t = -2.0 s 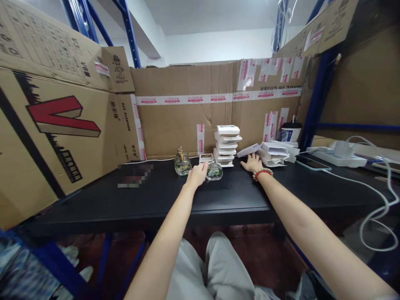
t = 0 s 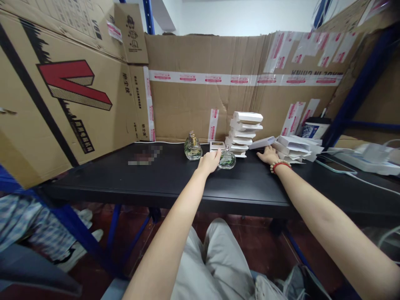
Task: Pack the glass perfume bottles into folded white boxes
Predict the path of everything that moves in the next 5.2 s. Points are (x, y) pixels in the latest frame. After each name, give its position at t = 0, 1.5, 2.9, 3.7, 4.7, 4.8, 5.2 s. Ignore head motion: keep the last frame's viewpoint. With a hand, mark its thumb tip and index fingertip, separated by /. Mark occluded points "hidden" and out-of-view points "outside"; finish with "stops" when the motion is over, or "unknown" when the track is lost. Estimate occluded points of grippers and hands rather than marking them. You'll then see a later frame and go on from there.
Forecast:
white folding paper box: (262, 142) hidden (255, 148) (254, 153) (260, 148) (260, 148) (270, 151)
left hand: (221, 149)/(220, 163) (221, 149)/(220, 164) (231, 156)/(221, 157) stops

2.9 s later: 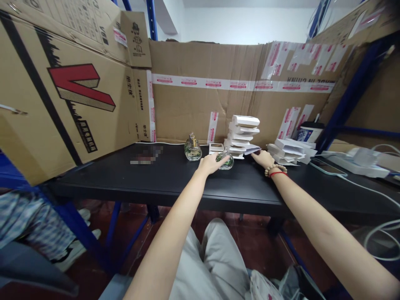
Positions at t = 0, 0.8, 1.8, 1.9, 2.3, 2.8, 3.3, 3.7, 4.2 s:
small clear perfume cap: hidden hidden hidden hidden (272, 144) (237, 145) (229, 145) (229, 145) (229, 149)
white folding paper box: (252, 150) (250, 154) (256, 150) (256, 150) (263, 153) stops
right hand: (251, 154)/(254, 154) (252, 144)/(253, 145) (251, 154)/(254, 156) (252, 153)/(254, 155) (271, 137)/(269, 139) (234, 143)/(234, 144) (232, 143)/(228, 137) (231, 144)/(227, 138) (234, 142)/(224, 144)

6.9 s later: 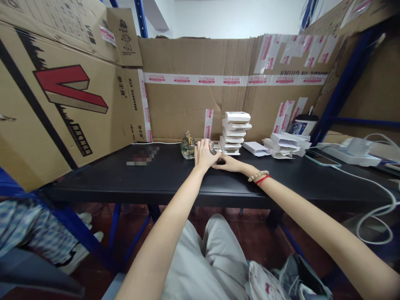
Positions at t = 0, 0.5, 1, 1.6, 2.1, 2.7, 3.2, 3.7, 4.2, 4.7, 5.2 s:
round greenish glass perfume bottle: (209, 155) (195, 154) (190, 151) stops
small clear perfume cap: (210, 145) (197, 143) (191, 142) stops
left hand: (216, 150)/(212, 146) (199, 148)/(198, 141) (198, 148)/(183, 140) (199, 150)/(182, 143) (200, 155)/(183, 143) (200, 155)/(183, 143) (202, 146)/(192, 135) (218, 157)/(218, 154) (216, 157)/(216, 159) stops
right hand: (212, 167)/(210, 160) (212, 166)/(210, 162) (213, 166)/(210, 163) (213, 166)/(210, 163) (213, 166)/(210, 163) (213, 166)/(211, 163) (214, 165)/(211, 163) (216, 165)/(216, 165) (250, 143)/(248, 148) (248, 153)/(253, 151) (245, 153)/(249, 153)

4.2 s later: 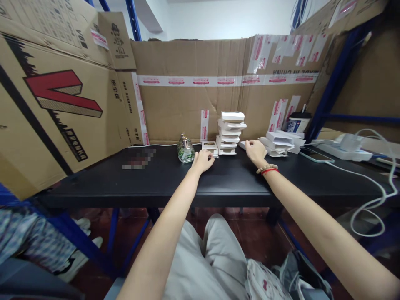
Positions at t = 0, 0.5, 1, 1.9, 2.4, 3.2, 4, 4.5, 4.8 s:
white folding paper box: (248, 146) (251, 145) (252, 144) (252, 111) (216, 152) (220, 147) (218, 147) (217, 152) (218, 152)
left hand: (212, 157)/(213, 159) (212, 157)/(213, 159) (211, 158)/(213, 159) (211, 158)/(213, 160) (213, 159)/(214, 153) (217, 149)/(215, 151) (206, 142)/(210, 150) (210, 145)/(213, 150) (217, 149)/(217, 153)
right hand: (246, 143)/(244, 147) (244, 152)/(249, 150) (242, 153)/(245, 153) (237, 138)/(233, 123) (216, 154)/(206, 150) (220, 147)/(223, 131) (231, 138)/(231, 133) (223, 144)/(219, 138) (216, 150)/(214, 142)

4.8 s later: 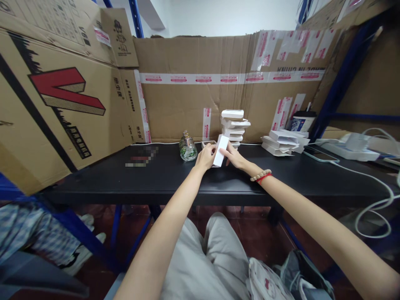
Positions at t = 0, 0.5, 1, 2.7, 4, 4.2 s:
white folding paper box: (221, 151) (226, 146) (227, 145) (217, 152) stops
right hand: (218, 149)/(216, 140) (223, 144)/(225, 133) (227, 141)/(225, 133) (217, 153)/(218, 139) (214, 158)/(220, 135) (214, 159)/(220, 135)

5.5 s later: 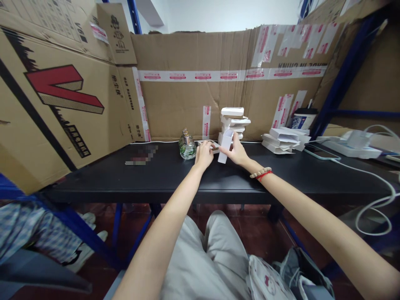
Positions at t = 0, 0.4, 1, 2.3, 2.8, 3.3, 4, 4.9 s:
white folding paper box: (225, 147) (224, 146) (225, 144) (230, 140) (232, 142) (231, 142) (238, 135) (258, 129)
white cardboard insert tray: (211, 146) (209, 145) (209, 147) (221, 160) (221, 160) (228, 163) (231, 160) (227, 152)
left hand: (209, 150)/(216, 148) (213, 152)/(218, 150) (215, 151)/(219, 148) (216, 148)/(215, 153) (216, 152)/(217, 150) (217, 146)/(216, 154) (233, 168)/(224, 152) (227, 161)/(220, 148)
right hand: (218, 148)/(227, 132) (218, 149)/(226, 132) (218, 149)/(228, 131) (219, 146)/(229, 133) (227, 139)/(226, 136) (225, 140)/(229, 133) (228, 136)/(243, 129) (245, 128)/(265, 123)

